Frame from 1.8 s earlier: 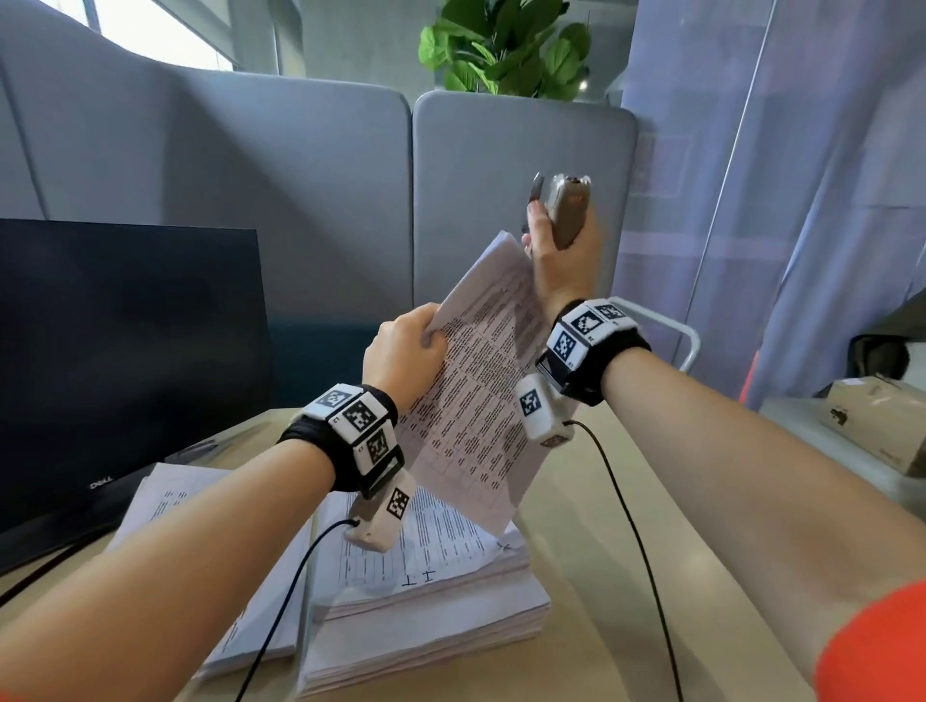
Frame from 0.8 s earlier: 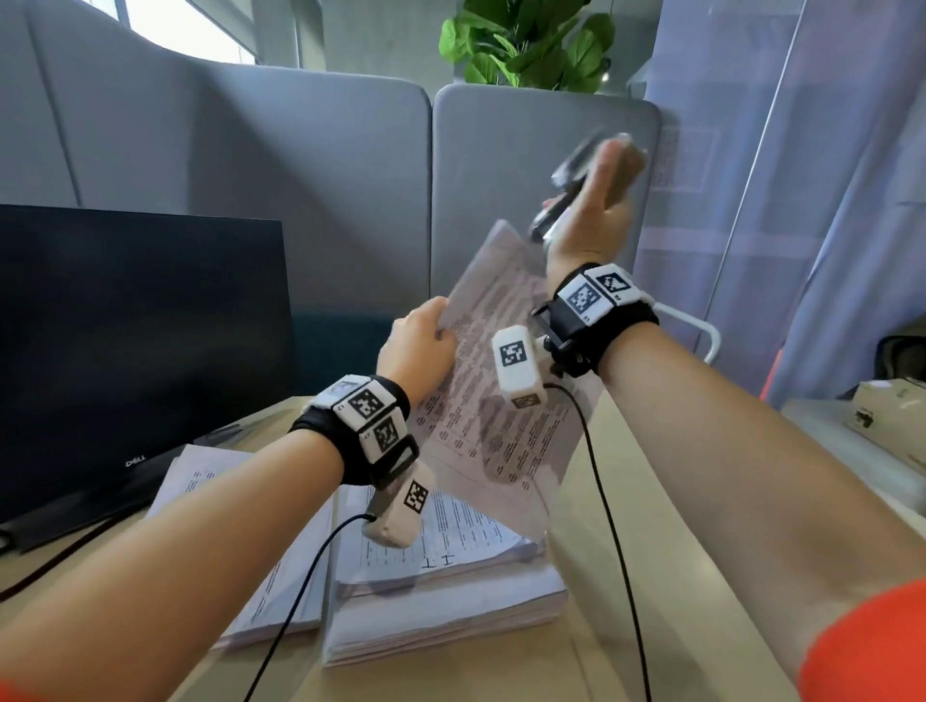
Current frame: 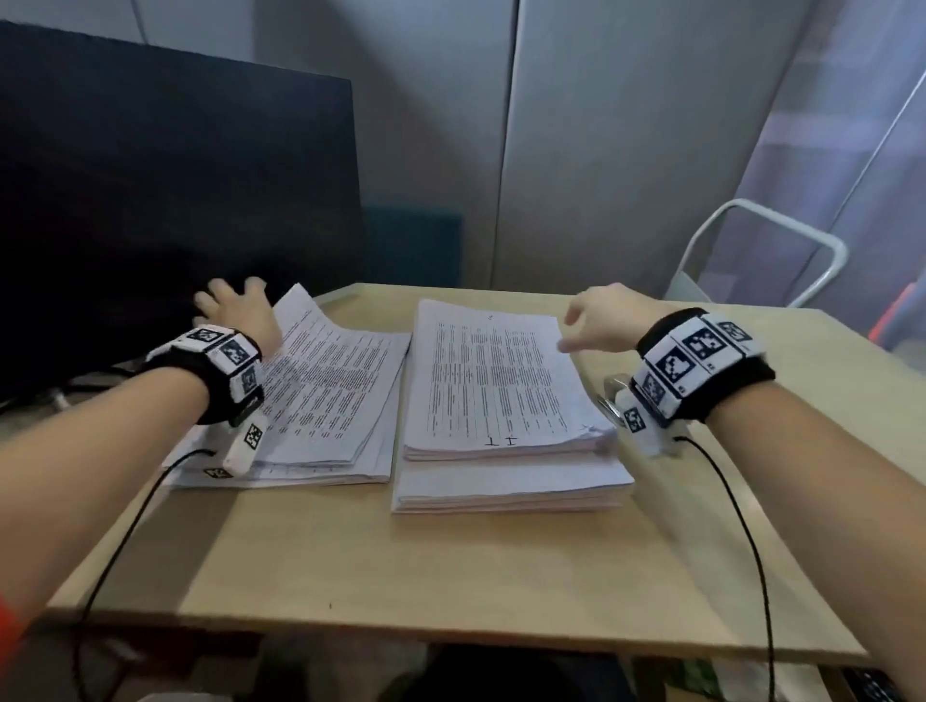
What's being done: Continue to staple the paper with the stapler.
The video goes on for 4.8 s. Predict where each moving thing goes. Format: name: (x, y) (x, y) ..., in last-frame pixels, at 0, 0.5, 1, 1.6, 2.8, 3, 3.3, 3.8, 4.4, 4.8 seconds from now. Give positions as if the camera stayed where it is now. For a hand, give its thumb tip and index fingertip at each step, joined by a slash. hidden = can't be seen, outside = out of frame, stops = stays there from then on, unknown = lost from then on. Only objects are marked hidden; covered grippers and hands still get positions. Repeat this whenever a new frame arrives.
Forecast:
printed sheets marked IT: (495, 379) (495, 379) (495, 379) (495, 379) (495, 379) (495, 379) (495, 379) (495, 379) (464, 357) (500, 276)
left hand: (266, 325)/(261, 296) (427, 392)/(447, 370) (428, 392)/(447, 368) (430, 392)/(448, 368) (429, 393)/(448, 369) (430, 393)/(449, 368) (428, 395)/(448, 368) (432, 395)/(450, 369) (417, 312)/(401, 341) (431, 264)/(440, 236)
right hand: (555, 347)/(570, 334) (446, 463)/(434, 403) (443, 449)/(431, 409) (438, 461)/(433, 412) (441, 454)/(393, 426) (443, 452)/(398, 425) (440, 453)/(408, 423) (441, 453)/(406, 426) (489, 376)/(473, 337) (550, 235)/(619, 198)

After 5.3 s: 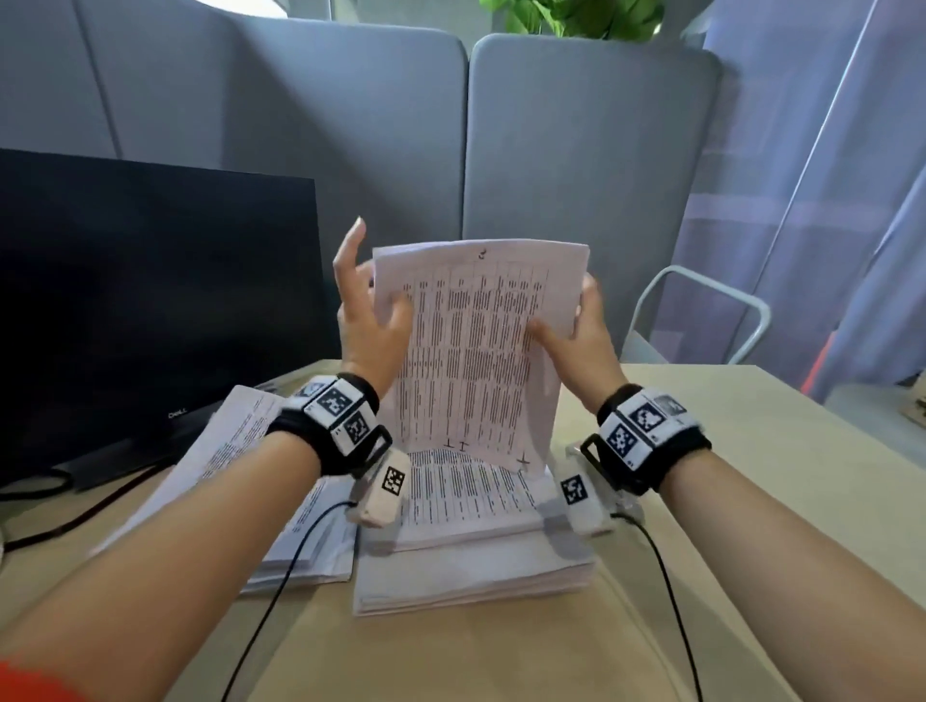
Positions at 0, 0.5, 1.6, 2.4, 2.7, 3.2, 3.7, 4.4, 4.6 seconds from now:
grey stapler: (619, 499) (619, 499) (608, 479) (642, 89) (604, 84) (603, 82) (591, 454) (607, 477) (607, 477)
printed sheets marked IT: (475, 355) (486, 358) (506, 340) (567, 318) (561, 320) (552, 335) (300, 448) (216, 463) (216, 463)
left hand: (402, 289)/(368, 228) (401, 281)/(418, 279) (431, 249)/(441, 249) (532, 216)/(545, 202) (534, 210)/(549, 198) (527, 209)/(543, 197) (227, 348)/(249, 341) (377, 469)/(399, 447) (379, 471)/(404, 450)
right hand: (527, 319)/(568, 269) (573, 267)/(571, 229) (596, 462)/(619, 456) (599, 93)/(617, 96) (565, 82)/(581, 96) (570, 73)/(559, 120) (566, 446)/(581, 453) (390, 551)/(354, 507) (382, 556)/(351, 524)

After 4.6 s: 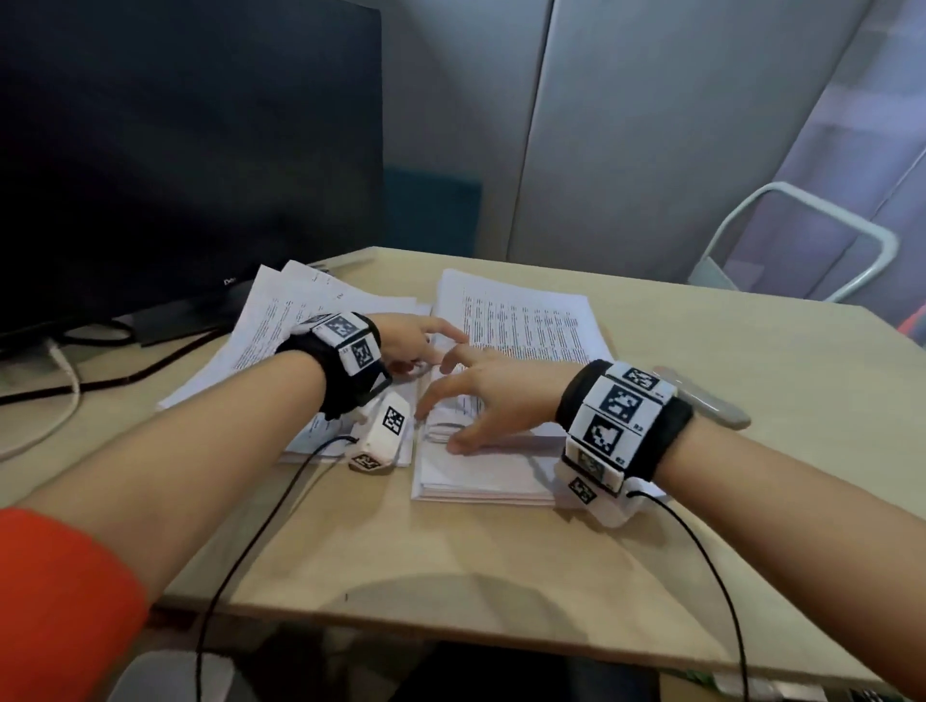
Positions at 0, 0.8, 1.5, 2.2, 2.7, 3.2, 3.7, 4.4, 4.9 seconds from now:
right hand: (444, 448)/(413, 413) (451, 441)/(420, 402) (472, 410)/(416, 408) (462, 421)/(409, 421) (454, 418)/(429, 415) (449, 430)/(427, 407) (447, 435)/(422, 406) (452, 433)/(425, 404) (463, 407)/(433, 369)

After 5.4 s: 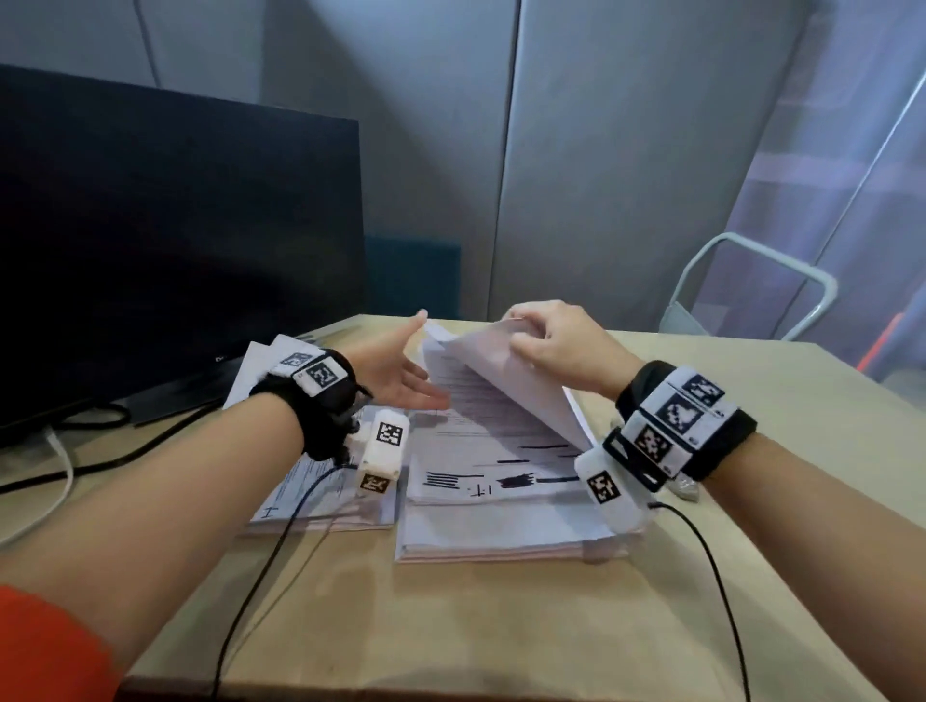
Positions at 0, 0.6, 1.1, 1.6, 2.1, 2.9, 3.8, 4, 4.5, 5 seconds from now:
grey stapler: (680, 486) (680, 486) (680, 486) (651, 443) (849, 41) (757, 39) hidden hidden hidden hidden
sheets with printed table: (506, 369) (530, 279) (543, 308) (536, 284) (592, 275) (585, 286) (287, 387) stops
sheets with blacked-out lines: (485, 449) (485, 449) (485, 449) (485, 449) (485, 449) (485, 449) (485, 449) (485, 449) (485, 449) (477, 412)
left hand: (435, 331)/(437, 379) (450, 251)/(463, 227) (467, 242)/(483, 176) (453, 228)/(467, 246) (542, 196)/(559, 197) (512, 183)/(532, 163) (406, 394)/(429, 381) (432, 427)/(456, 422) (429, 431)/(456, 424) (428, 436)/(455, 418)
right hand: (520, 337)/(506, 344) (598, 266)/(591, 253) (615, 238)/(633, 186) (624, 437)/(674, 440) (762, 68)/(781, 66) (710, 28)/(693, 57) (480, 474)/(471, 423) (476, 519)/(453, 442) (472, 497)/(449, 441) (475, 482)/(449, 446)

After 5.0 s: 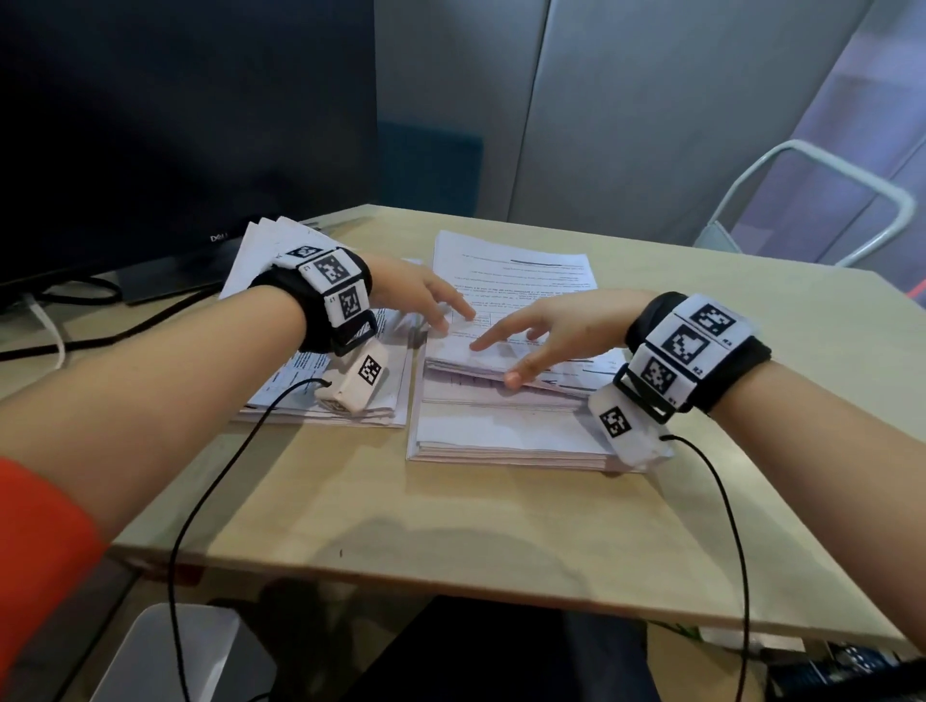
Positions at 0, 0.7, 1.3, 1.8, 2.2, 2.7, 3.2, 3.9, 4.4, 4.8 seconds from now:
grey stapler: hidden (794, 375) (794, 375) (794, 375) (719, 336) outside hidden (696, 368) hidden hidden
sheets with blacked-out lines: (509, 304) (550, 283) (640, 52) (608, 145) (641, 130) (779, 62) (862, 73) (349, 268) (268, 236) (268, 236)
left hand: (445, 336)/(475, 320) (463, 247)/(460, 297) (481, 86)/(495, 61) (494, 157)/(498, 146) (514, 116)/(513, 134) (608, 79)/(606, 95) (647, 66)/(640, 76) (260, 208)/(262, 205) (446, 330)/(482, 317) (435, 324)/(476, 322)
right hand: (497, 384)/(469, 346) (555, 272)/(548, 284) (672, 119)/(650, 117) (603, 211)/(603, 193) (666, 334)/(701, 353) outside outside (626, 335)/(649, 349) (500, 407)/(475, 324) (502, 420)/(494, 374)

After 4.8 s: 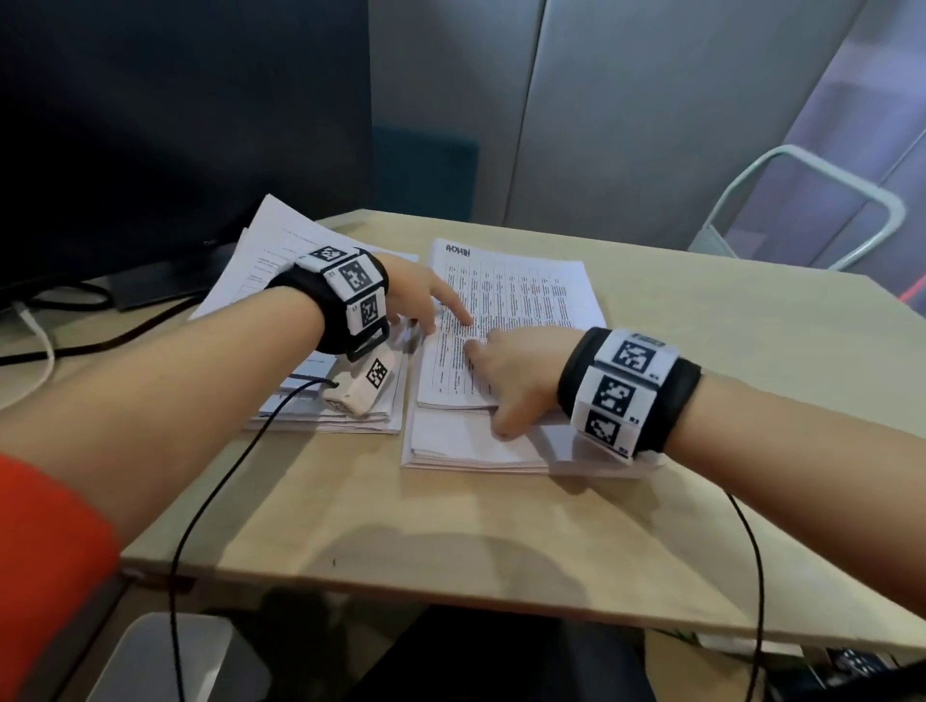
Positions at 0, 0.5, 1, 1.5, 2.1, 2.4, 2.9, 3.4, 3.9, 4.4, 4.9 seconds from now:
printed sheets marked ADMIN: (509, 318) (521, 291) (546, 254) (562, 246) (565, 244) (565, 245) (574, 240) (587, 223) (537, 306) (549, 196) (576, 201)
left hand: (431, 328)/(472, 326) (439, 236)/(452, 285) (500, 171)/(543, 134) (530, 163)/(565, 120) (536, 161)/(563, 117) (538, 160)/(562, 116) (532, 173)/(560, 144) (529, 150)/(545, 133) (472, 251)/(483, 241) (453, 139)/(466, 124) (473, 182)/(494, 179)
right hand: (499, 425)/(490, 378) (552, 280)/(504, 264) (618, 72)/(628, 57) (590, 85)/(616, 17) (592, 80)/(615, 8) (590, 79)/(615, 3) (615, 55)/outside (604, 104)/(612, 76) (601, 295)/(601, 304) (645, 165)/(644, 145) (620, 341)/(628, 309)

